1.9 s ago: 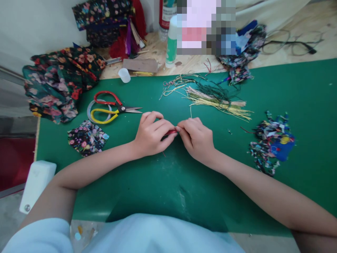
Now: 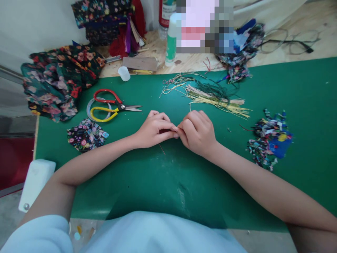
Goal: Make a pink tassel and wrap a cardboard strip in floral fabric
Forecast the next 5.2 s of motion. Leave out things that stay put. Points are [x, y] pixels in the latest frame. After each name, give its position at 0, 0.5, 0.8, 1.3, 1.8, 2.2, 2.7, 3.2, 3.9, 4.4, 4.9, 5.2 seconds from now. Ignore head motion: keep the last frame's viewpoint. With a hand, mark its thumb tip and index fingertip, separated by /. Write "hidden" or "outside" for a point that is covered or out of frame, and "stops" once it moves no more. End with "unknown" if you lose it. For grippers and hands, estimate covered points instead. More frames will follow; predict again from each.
pink tassel with cord loop: [176, 131] [177, 135] [175, 130] [174, 130] [174, 128] [173, 128] [159, 109] [161, 112] [163, 112] [165, 114] [172, 120] [173, 121]
thin short strand: [163, 150] [163, 150] [163, 150] [163, 150] [163, 150] [163, 150] [163, 150] [155, 134] [158, 135] [159, 135] [165, 134] [167, 131]
left hand: [178, 133]/[177, 136] [177, 134]/[176, 136] [177, 128]/[173, 132] [177, 128]/[172, 132] [176, 126]/[172, 131] [175, 126]/[171, 130] [158, 105]/[160, 110] [160, 109]/[162, 114] [161, 109]/[163, 114] [163, 112]/[164, 117] [171, 121]/[172, 122] [171, 121]/[173, 123]
right hand: [171, 130]/[180, 131] [186, 115]/[185, 127] [174, 132]/[177, 133] [173, 130]/[175, 132] [175, 129]/[173, 131] [175, 129]/[172, 129] [161, 146]/[161, 144] [162, 146]/[164, 147] [166, 140]/[162, 135] [165, 144]/[163, 145] [172, 128]/[174, 130] [173, 125]/[175, 128]

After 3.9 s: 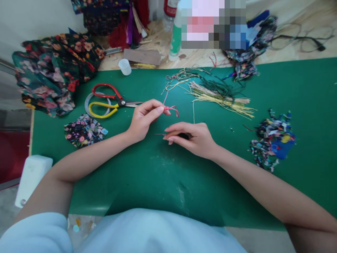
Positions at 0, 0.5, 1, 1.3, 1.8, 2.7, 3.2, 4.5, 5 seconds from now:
pink tassel with cord loop: [166, 109] [168, 111] [175, 118] [176, 119] [177, 119] [176, 117] [176, 117] [174, 115] [176, 120]
thin short strand: [161, 134] [162, 133] [168, 133] [170, 130] [172, 130] [169, 132] [171, 136] [174, 125] hidden
left hand: [164, 106]/[165, 112] [166, 109]/[167, 115] [174, 119]/[175, 120] [174, 119]/[175, 121] [175, 120]/[179, 121] [174, 118]/[175, 119] [176, 119]/[176, 120] [173, 115]/[173, 118] [175, 119]/[175, 123]
right hand: [168, 139]/[164, 134] [166, 143]/[164, 144] [175, 127]/[176, 129] [177, 124]/[178, 126] [175, 121]/[176, 126] [175, 125]/[176, 120] [180, 119]/[182, 122] [177, 126]/[177, 130] [177, 123]/[176, 125]

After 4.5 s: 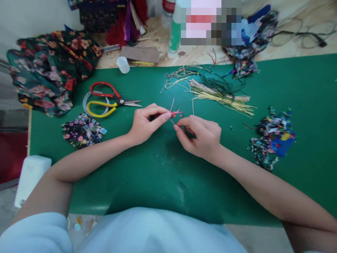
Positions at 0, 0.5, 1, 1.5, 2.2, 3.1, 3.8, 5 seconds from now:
pink tassel with cord loop: [173, 114] [175, 119] [174, 119] [175, 122] [175, 121] [169, 115] [172, 118] [170, 118]
left hand: [173, 114]/[173, 117] [175, 118]/[174, 121] [176, 118]/[172, 123] [177, 122]/[172, 127] [174, 118]/[173, 124] [170, 109]/[166, 118] [173, 118]/[171, 124] [172, 113]/[167, 121]
right hand: [176, 125]/[177, 129] [177, 121]/[175, 124] [176, 122]/[177, 123] [176, 120]/[177, 123] [175, 119]/[174, 124] [167, 127]/[164, 124] [171, 121]/[168, 120] [167, 124]/[168, 129]

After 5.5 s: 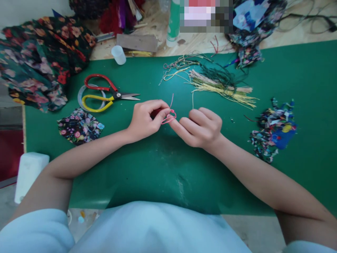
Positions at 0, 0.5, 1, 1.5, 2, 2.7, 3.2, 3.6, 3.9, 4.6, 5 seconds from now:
left hand: [171, 108]/[170, 116] [173, 114]/[171, 120] [175, 110]/[171, 117] [174, 108]/[168, 116] [177, 114]/[172, 120] [173, 106]/[167, 113] [175, 108]/[170, 117] [174, 113]/[170, 120] [177, 114]/[172, 120] [172, 107]/[168, 115] [175, 113]/[169, 119]
right hand: [171, 119]/[171, 121] [179, 108]/[177, 108] [172, 110]/[174, 120] [168, 120]/[169, 124] [180, 105]/[179, 109] [168, 117]/[171, 124] [168, 119]/[169, 118] [178, 107]/[177, 109] [177, 105]/[177, 113] [167, 122]/[164, 124] [180, 106]/[176, 108]

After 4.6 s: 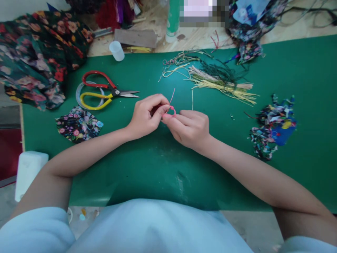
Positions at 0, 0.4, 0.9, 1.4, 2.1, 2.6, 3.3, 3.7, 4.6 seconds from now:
left hand: [172, 104]/[167, 112] [175, 110]/[169, 116] [179, 114]/[170, 119] [172, 106]/[166, 113] [176, 111]/[167, 118] [179, 114]/[169, 118] [175, 114]/[171, 118] stops
right hand: [166, 119]/[163, 121] [179, 103]/[175, 105] [175, 102]/[175, 110] [168, 116]/[170, 126] [173, 109]/[170, 111] [175, 103]/[175, 115] [174, 105]/[176, 116] stops

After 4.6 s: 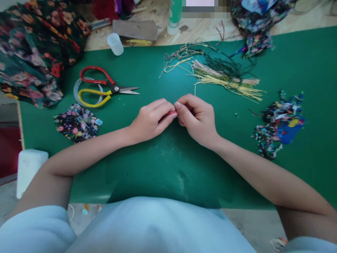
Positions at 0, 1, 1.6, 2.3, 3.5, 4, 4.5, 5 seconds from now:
left hand: [177, 114]/[172, 117] [177, 112]/[169, 118] [179, 117]/[171, 121] [177, 117]/[173, 120] [182, 117]/[177, 115] [180, 114]/[178, 118] [185, 119]/[176, 116] [185, 117]/[177, 118]
right hand: [174, 102]/[176, 113] [175, 107]/[182, 110] [176, 110]/[184, 117] [175, 105]/[181, 116] [177, 104]/[181, 115] stops

